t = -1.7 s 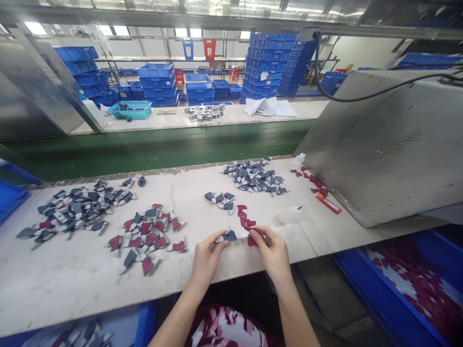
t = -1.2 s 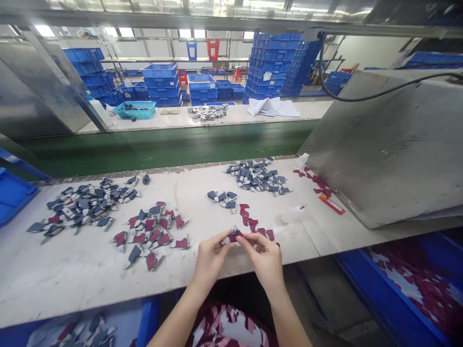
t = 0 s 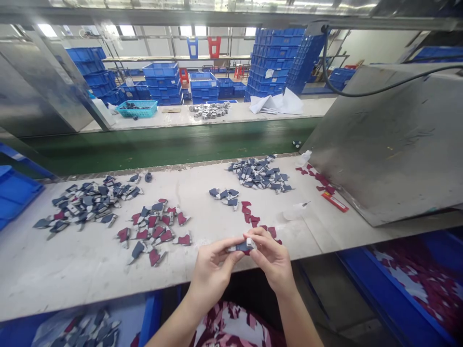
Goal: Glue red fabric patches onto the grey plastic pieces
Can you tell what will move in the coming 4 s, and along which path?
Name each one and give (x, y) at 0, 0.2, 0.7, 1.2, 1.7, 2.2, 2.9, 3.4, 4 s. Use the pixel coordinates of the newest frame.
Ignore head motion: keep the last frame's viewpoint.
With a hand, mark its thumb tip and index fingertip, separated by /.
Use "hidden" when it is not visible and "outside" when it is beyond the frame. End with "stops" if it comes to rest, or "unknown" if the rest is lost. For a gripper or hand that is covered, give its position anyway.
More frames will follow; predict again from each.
grey plastic piece: (243, 246) (244, 245) (241, 245) (241, 249) (239, 247) (240, 244) (236, 245) (236, 245) (225, 239)
red fabric patch: hidden hidden hidden hidden hidden hidden (235, 241) (238, 243) (226, 241)
left hand: (254, 248)/(257, 239) (253, 247)/(258, 240) (255, 246)/(255, 237) (253, 252)/(255, 242) (248, 250)/(251, 240) (244, 249)/(252, 239) (241, 247)/(247, 235) (244, 245)/(249, 235) (235, 242)/(234, 236)
right hand: (260, 248)/(252, 237) (262, 245)/(251, 238) (260, 246)/(250, 231) (259, 250)/(249, 237) (256, 248)/(247, 232) (250, 246)/(247, 229) (246, 247)/(247, 241) (249, 242)/(249, 236) (237, 239)/(235, 230)

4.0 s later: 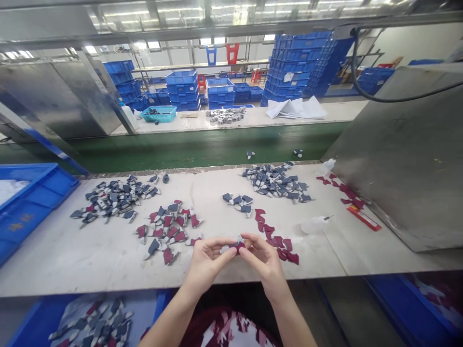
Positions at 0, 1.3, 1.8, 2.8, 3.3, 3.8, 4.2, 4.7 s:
grey plastic piece: (238, 245) hidden hidden hidden (241, 238) (231, 239) (221, 232) (208, 223)
red fabric patch: (239, 247) hidden hidden hidden (245, 237) (233, 240) (223, 232) (210, 222)
translucent glue bottle: (313, 225) (313, 225) (313, 225) (341, 255) (303, 261) (300, 258) (299, 259) (301, 262)
grey plastic piece: (227, 198) (227, 198) (227, 198) (227, 198) (227, 198) (227, 198) (236, 201) (237, 233)
left hand: (249, 249)/(247, 242) (250, 153)/(243, 146) (282, 152)/(278, 148) (242, 206)/(245, 204) (252, 240)/(254, 237) (235, 242)/(239, 240) (241, 208)/(246, 201) (238, 223)/(244, 225)
right hand: (251, 246)/(248, 237) (301, 230)/(310, 217) (301, 228)/(309, 217) (333, 239)/(349, 241) (296, 250)/(303, 247) (295, 249)/(302, 246) (292, 249)/(300, 246) (296, 251)/(299, 247)

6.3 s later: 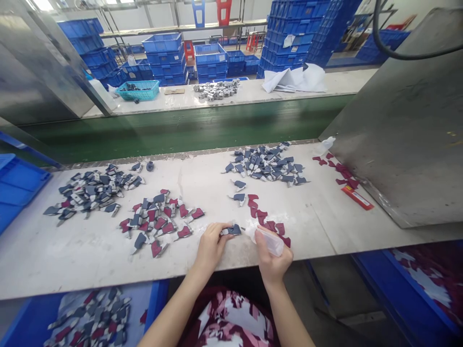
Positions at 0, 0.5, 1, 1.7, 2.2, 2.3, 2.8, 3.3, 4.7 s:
translucent glue bottle: (267, 239) (266, 239) (270, 244) (259, 238) (257, 238) (260, 238) (310, 219) (305, 220) (305, 220)
grey plastic piece: (232, 230) (232, 231) (232, 230) (232, 231) (232, 230) (232, 230) (232, 230) (232, 229) (238, 238)
left hand: (238, 231)/(242, 227) (239, 232)/(242, 228) (239, 231)/(242, 227) (241, 232)/(243, 228) (241, 231)/(243, 228) (241, 231)/(243, 227) (239, 231)/(242, 227) (240, 234)/(242, 227) (242, 243)/(249, 231)
right hand: (266, 231)/(267, 228) (265, 231)/(266, 227) (272, 234)/(270, 233) (260, 230)/(260, 228) (260, 230)/(259, 229) (262, 229)/(261, 229) (305, 214)/(327, 214) (300, 225)/(328, 220) (254, 238)/(256, 240)

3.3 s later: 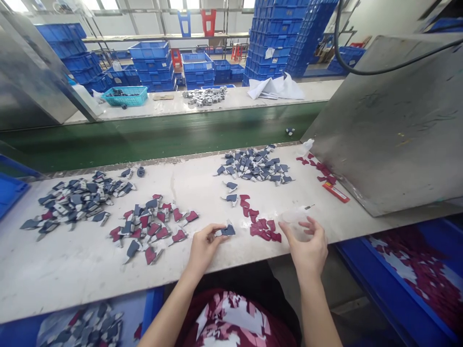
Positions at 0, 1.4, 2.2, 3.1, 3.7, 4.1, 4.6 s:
grey plastic piece: (226, 230) (234, 237) (237, 245) (240, 248) (239, 243) (235, 238) (235, 246)
red fabric patch: hidden (236, 241) (242, 250) (245, 254) (241, 242) (239, 235) (236, 242)
left hand: (234, 234)/(236, 227) (237, 243)/(243, 230) (251, 251)/(247, 238) (256, 257)/(252, 243) (247, 250)/(250, 240) (243, 244)/(245, 229) (247, 249)/(252, 239)
right hand: (289, 222)/(314, 215) (247, 236)/(250, 238) (255, 244)/(249, 235) (255, 248)/(249, 241) (251, 243)/(245, 236) (248, 236)/(249, 219) (255, 238)/(243, 245)

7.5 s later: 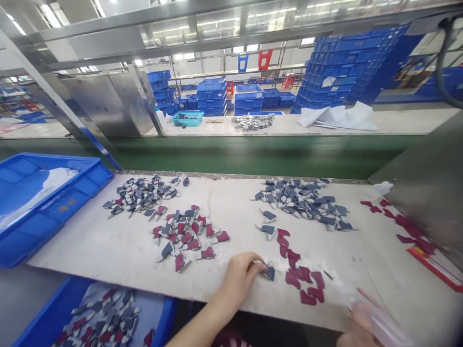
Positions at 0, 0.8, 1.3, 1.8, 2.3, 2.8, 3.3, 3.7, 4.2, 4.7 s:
translucent glue bottle: (376, 319) (298, 283) (300, 282) (307, 293) (292, 283) (294, 284) (328, 295) (363, 268) (351, 263) (351, 263)
grey plastic piece: (268, 273) (271, 257) (272, 258) (270, 263) (266, 262) (268, 262) (270, 261) (278, 261) (277, 261) (272, 263)
left hand: (272, 261)/(276, 263) (264, 264)/(264, 260) (265, 264)/(264, 260) (265, 265)/(265, 261) (266, 266)/(265, 262) (265, 266)/(265, 262) (265, 265)/(264, 261) (265, 262)/(263, 259) (266, 261)/(263, 256) (269, 261)/(262, 255)
right hand: (356, 300)/(369, 290) (299, 277)/(298, 274) (301, 278)/(301, 272) (309, 286)/(306, 283) (293, 277)/(293, 273) (296, 278)/(293, 275) (328, 287)/(331, 284) (352, 260)/(392, 279) (301, 254)/(300, 246) (301, 245)/(298, 247)

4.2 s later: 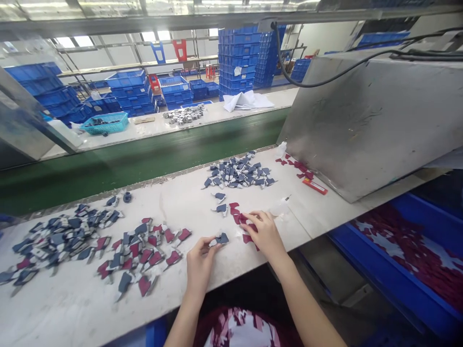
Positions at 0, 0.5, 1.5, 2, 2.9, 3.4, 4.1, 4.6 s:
grey plastic piece: (221, 239) (220, 238) (215, 239) (216, 236) (220, 247) (228, 256) (233, 267) (234, 255)
red fabric patch: hidden (242, 214) (232, 209) (222, 240) (225, 247) (233, 261) (237, 261) (239, 260)
left hand: (229, 241)/(226, 239) (230, 240)/(225, 238) (226, 242)/(220, 239) (228, 241)/(222, 228) (234, 249)/(228, 239) (244, 260)/(238, 248) (246, 271)/(237, 254) (242, 262)/(241, 248)
right hand: (254, 221)/(252, 215) (253, 213)/(252, 216) (240, 212)/(237, 206) (231, 229)/(234, 234) (235, 242)/(233, 231) (245, 254)/(240, 243) (250, 262)/(247, 251) (246, 250)/(242, 242)

